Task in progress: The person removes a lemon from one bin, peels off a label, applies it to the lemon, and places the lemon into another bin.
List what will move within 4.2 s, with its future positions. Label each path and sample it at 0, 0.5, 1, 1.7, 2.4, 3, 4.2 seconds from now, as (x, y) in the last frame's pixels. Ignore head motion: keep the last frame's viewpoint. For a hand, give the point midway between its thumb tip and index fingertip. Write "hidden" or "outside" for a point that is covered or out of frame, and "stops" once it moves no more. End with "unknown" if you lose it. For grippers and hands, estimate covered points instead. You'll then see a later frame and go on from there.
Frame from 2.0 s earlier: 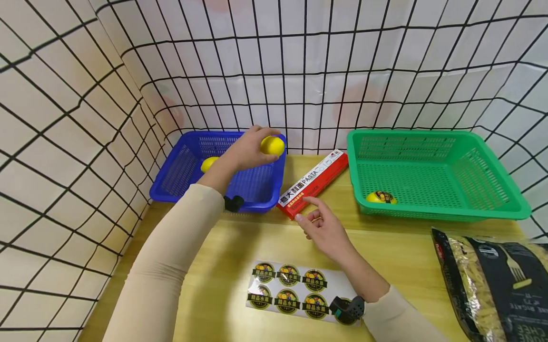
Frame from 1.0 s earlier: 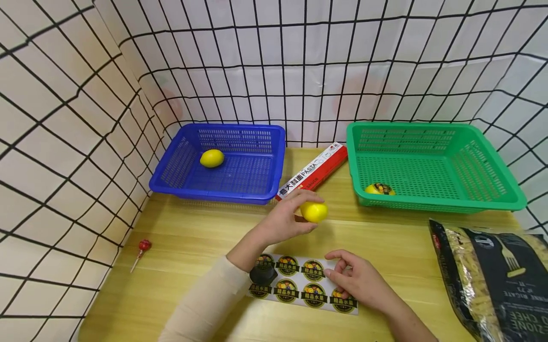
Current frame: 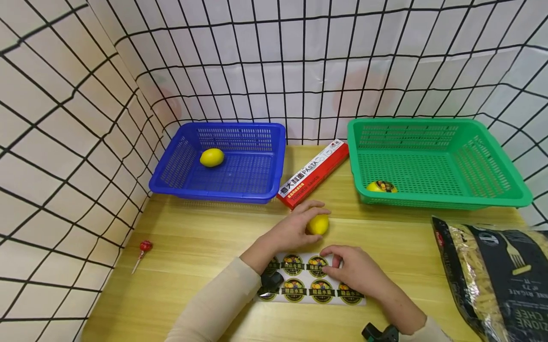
round black and gold sticker: (318, 266) (318, 266) (318, 263) (318, 260) (319, 259) (319, 244) (322, 209)
left hand: (329, 224) (316, 220) (308, 266) (309, 263) (313, 261) (313, 247) (317, 213)
right hand: (323, 263) (324, 262) (326, 258) (326, 255) (327, 254) (331, 248) (335, 207)

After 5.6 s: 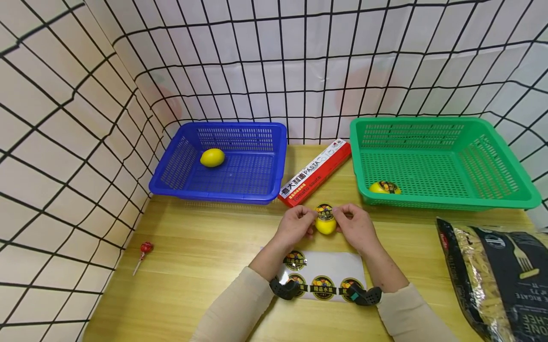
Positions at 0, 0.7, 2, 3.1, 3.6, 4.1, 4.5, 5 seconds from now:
round black and gold sticker: (325, 212) (324, 213) (330, 220) (335, 224) (336, 228) (334, 229) stops
left hand: (320, 215) (320, 212) (330, 213) (333, 217) (334, 220) (333, 217) stops

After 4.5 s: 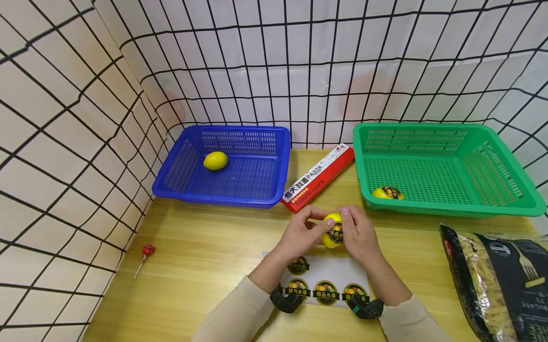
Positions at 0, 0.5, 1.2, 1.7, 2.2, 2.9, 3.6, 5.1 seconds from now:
yellow lemon: (333, 230) (331, 232) (337, 230) (334, 230) (336, 231) (334, 231) (329, 223) (323, 219)
round black and gold sticker: (337, 233) (334, 235) (340, 231) (336, 230) (340, 230) (336, 230) (329, 222) (325, 219)
left hand: (334, 220) (332, 221) (336, 223) (338, 227) (338, 227) (332, 223) (326, 215) (323, 210)
right hand: (342, 212) (339, 214) (346, 209) (344, 211) (344, 210) (329, 229) (331, 216) (426, 200)

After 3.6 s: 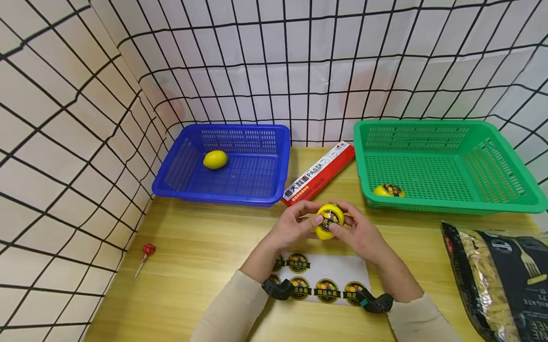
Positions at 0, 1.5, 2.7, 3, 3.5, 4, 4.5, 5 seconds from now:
yellow lemon: (330, 221) (323, 219) (342, 208) (372, 186) (401, 168) (410, 173) (400, 174) (418, 184)
round black and gold sticker: (330, 220) (326, 219) (346, 207) (373, 185) (404, 170) (411, 174) (403, 175) (410, 178)
left hand: (327, 213) (323, 208) (343, 198) (366, 180) (397, 165) (402, 171) (396, 172) (384, 165)
right hand: (331, 215) (427, 198) (441, 196) stops

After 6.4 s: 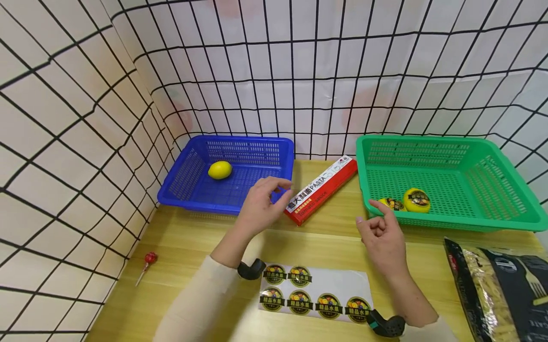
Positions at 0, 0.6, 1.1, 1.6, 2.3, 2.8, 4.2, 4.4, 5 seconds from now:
yellow lemon: (220, 170) (220, 170) (220, 170) (220, 170) (222, 172) (222, 170) (224, 169) (227, 163) (232, 146)
left hand: (295, 189) (248, 146) (233, 139) (233, 141) (231, 154) (233, 162) (233, 168) (234, 162) (241, 144)
right hand: (365, 208) (301, 206) (280, 197) stops

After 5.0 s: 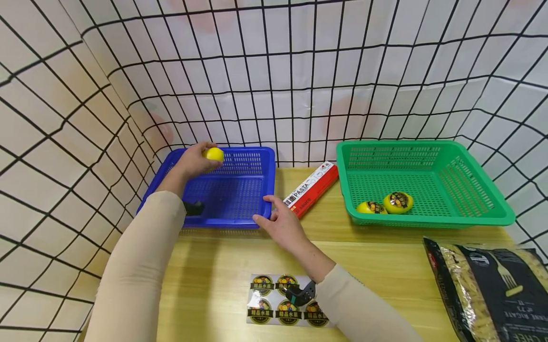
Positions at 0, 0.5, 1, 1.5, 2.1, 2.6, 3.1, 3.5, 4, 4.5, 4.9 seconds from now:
yellow lemon: (213, 156) (231, 149) (257, 177) (286, 216) (308, 240) (311, 242) stops
left hand: (223, 154) (242, 147) (269, 173) (298, 212) (318, 232) (319, 232) (320, 231) (320, 230) (317, 233) (314, 235) (294, 253)
right hand: (262, 206) (270, 216) (287, 242) (305, 267) (316, 278) (300, 283) (291, 282) stops

